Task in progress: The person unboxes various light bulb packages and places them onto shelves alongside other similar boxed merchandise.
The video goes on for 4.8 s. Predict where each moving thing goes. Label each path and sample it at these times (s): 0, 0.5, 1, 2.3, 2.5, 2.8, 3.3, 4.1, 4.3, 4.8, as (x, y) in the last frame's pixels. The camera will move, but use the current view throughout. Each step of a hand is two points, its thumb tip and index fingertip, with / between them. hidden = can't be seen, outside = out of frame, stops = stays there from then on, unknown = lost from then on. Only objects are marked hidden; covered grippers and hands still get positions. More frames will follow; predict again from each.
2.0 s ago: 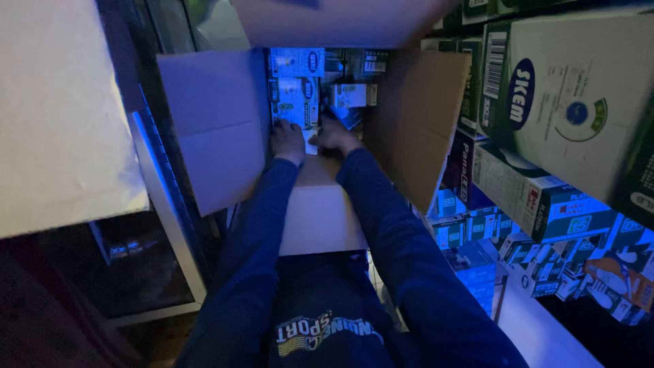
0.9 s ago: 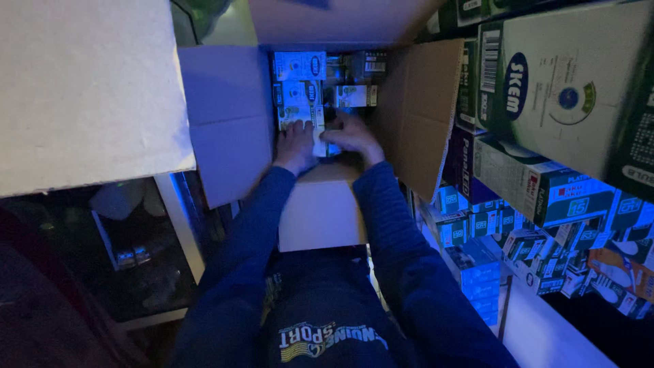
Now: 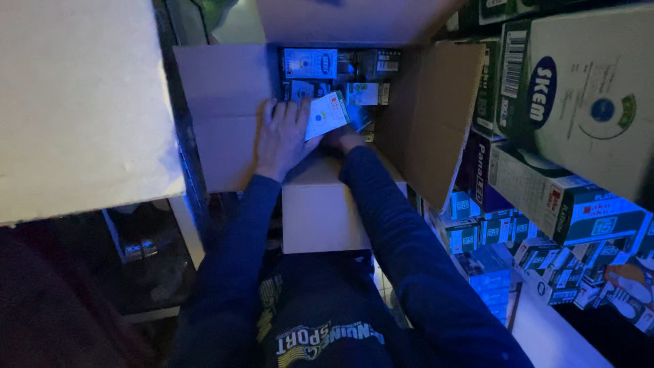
white and green LED bulb box: (322, 114) (321, 108) (319, 105) (483, 255) (495, 267) (508, 267) (499, 262) (505, 270) (505, 268) (508, 248)
green and white Platinum bulb box: hidden (328, 135) (342, 141) (518, 272) (537, 260) (546, 252) (559, 231) (559, 223) stops
left hand: (319, 134)/(307, 96) (316, 131)/(304, 91) (315, 133)/(301, 90) (463, 300)/(483, 262) (476, 304)/(496, 268) (483, 296)/(506, 265) (479, 294)/(502, 260) (478, 292)/(501, 262) (482, 292)/(502, 258) (468, 276)/(478, 241)
right hand: (313, 128)/(309, 112) (328, 139)/(329, 122) (349, 173)/(367, 139) (549, 363)/(592, 348) (566, 342)/(619, 328) (579, 328)/(613, 306) (583, 308)/(600, 279) (510, 333)/(569, 311) (508, 320)/(562, 302) (513, 293)/(565, 280)

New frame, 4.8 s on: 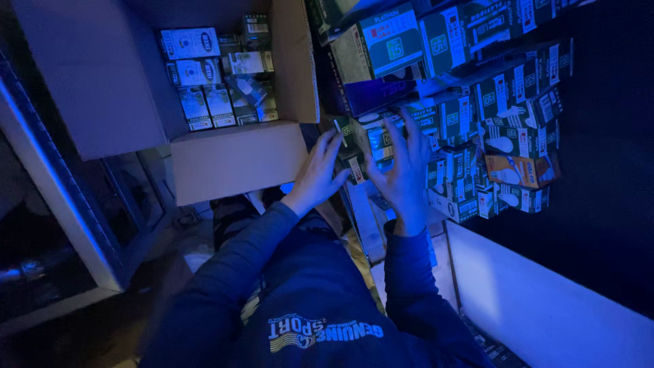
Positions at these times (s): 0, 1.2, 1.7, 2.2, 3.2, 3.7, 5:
white and green LED bulb box: (376, 141) (380, 132) (368, 123) stops
white and lime-green Laku LED bulb box: (197, 72) (197, 72) (197, 72) (197, 72) (178, 66) (180, 59) outside
left hand: (348, 173)/(339, 133) (340, 170)/(326, 124) (241, 143)/(231, 104) (199, 106)/(178, 81) (176, 58)/(134, 52) (178, 46)/(141, 43) outside
right hand: (369, 157)/(389, 120) (345, 143)/(363, 114) (233, 136)/(226, 109) (190, 86)/(189, 61) (182, 43)/(168, 22) (179, 53)/(160, 6) outside

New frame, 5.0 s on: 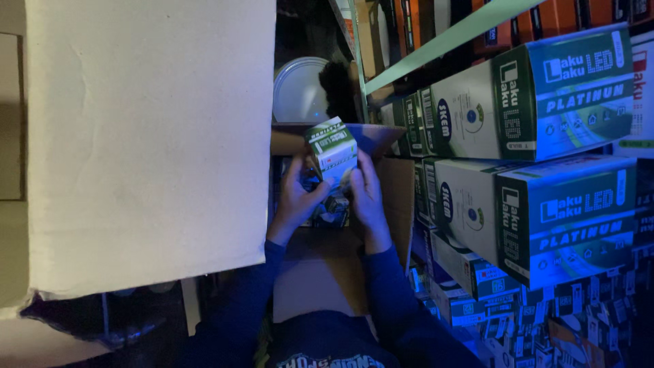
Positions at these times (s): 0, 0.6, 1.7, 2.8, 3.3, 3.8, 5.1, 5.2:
white and lime-green Laku LED bulb box: (333, 151) (304, 197) (302, 202) (310, 205) (301, 212) (304, 215) (301, 220) (297, 226)
green and white 12-watt bulb box: (305, 166) (305, 166) (305, 166) (305, 166) (301, 168) (316, 183) (333, 198) (330, 205)
left hand: (330, 182)/(315, 148) (306, 211)/(295, 190) (302, 204)/(300, 196) (307, 207)/(304, 202) (307, 214)/(299, 210) (299, 207)/(299, 204) (298, 226)/(283, 210) (293, 234)/(291, 218)
right hand: (354, 169)/(351, 148) (332, 177)/(340, 167) (317, 208)/(328, 193) (324, 174)/(325, 159) (316, 184)/(315, 168) (324, 183)/(314, 186) (332, 212)/(328, 197) (325, 229)/(323, 200)

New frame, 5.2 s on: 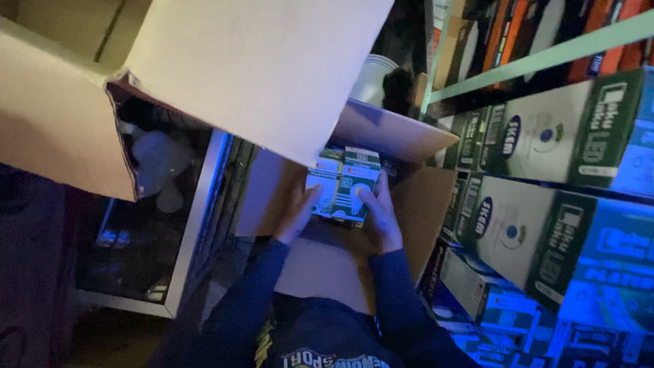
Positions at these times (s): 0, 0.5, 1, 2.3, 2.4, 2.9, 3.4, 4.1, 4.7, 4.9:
white and lime-green Laku LED bulb box: (324, 185) (325, 217) (326, 243) (314, 256) (314, 256) (356, 157) (423, 164) (428, 183) (431, 229) (463, 294)
green and white 12-watt bulb box: (356, 186) (373, 231) (390, 271) (386, 322) (382, 328) (373, 246) (414, 230) (416, 255) (417, 320) outside
left hand: (320, 188)/(322, 175) (315, 240)/(306, 181) (311, 269)/(305, 206) (309, 292)/(269, 230) (308, 293)/(269, 228) (322, 275)/(215, 140) (362, 292)/(278, 179) (366, 289)/(314, 189) (385, 310)/(322, 144) (426, 345)/(385, 225)
right hand: (359, 189)/(365, 164) (388, 238)/(401, 172) (370, 287)/(413, 247) (354, 351)/(372, 224) (355, 355)/(378, 214) (482, 202)/(476, 108) (488, 178)/(503, 116) (498, 220)/(507, 136) (525, 331)/(572, 190) outside/(620, 270)

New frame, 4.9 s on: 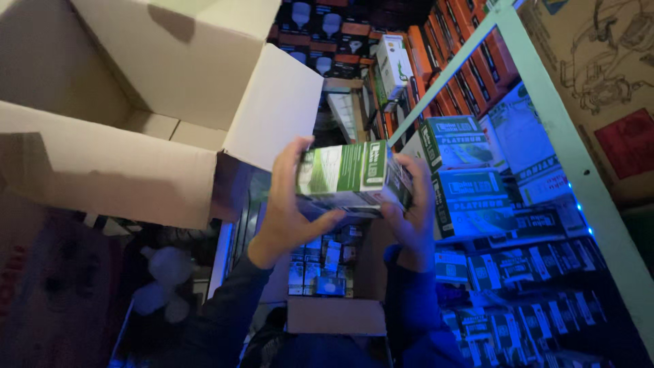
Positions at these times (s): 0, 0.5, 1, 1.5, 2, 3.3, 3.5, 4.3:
white and lime-green Laku LED bulb box: (343, 174) (390, 211) (412, 263) (455, 299) (495, 314) (455, 360) outside outside
green and white 12-watt bulb box: (388, 191) (419, 229) (432, 291) (474, 330) (508, 338) outside outside outside
left hand: (344, 210)/(301, 139) (392, 241)/(392, 190) (403, 294)/(407, 239) (446, 327)/(444, 272) (478, 341)/(477, 267) outside/(439, 317) outside/(426, 342) outside
right hand: (386, 205)/(398, 158) (388, 243)/(421, 192) (410, 298)/(449, 246) (471, 351)/(501, 297) (507, 360)/(543, 313) outside/(473, 339) outside/(454, 363) outside

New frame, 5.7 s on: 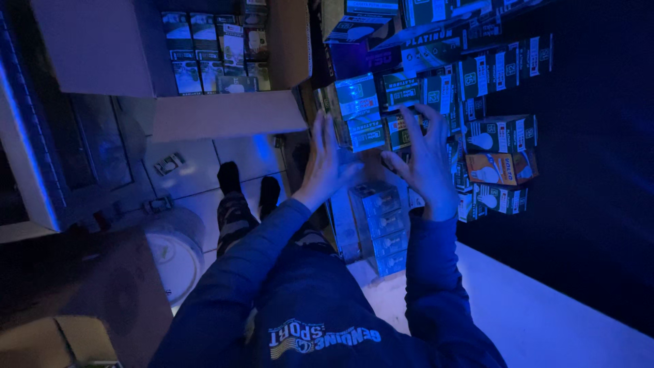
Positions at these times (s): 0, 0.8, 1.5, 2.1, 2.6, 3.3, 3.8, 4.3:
small green and white bulb box: (187, 78) (187, 78) (187, 78) (187, 78) (187, 78) (187, 78) (162, 71) (169, 58)
left hand: (358, 167)/(326, 115) (364, 163)/(333, 105) (364, 166)/(337, 110) (262, 133)/(227, 88) (153, 63)/(147, 40) (181, 45)/(159, 30) (179, 41)/(159, 25) (157, 19)/(130, 16)
right hand: (385, 158)/(402, 107) (387, 153)/(416, 110) (371, 153)/(385, 127) (238, 130)/(236, 95) (209, 8)/outside (192, 10)/outside outside (176, 8)/outside

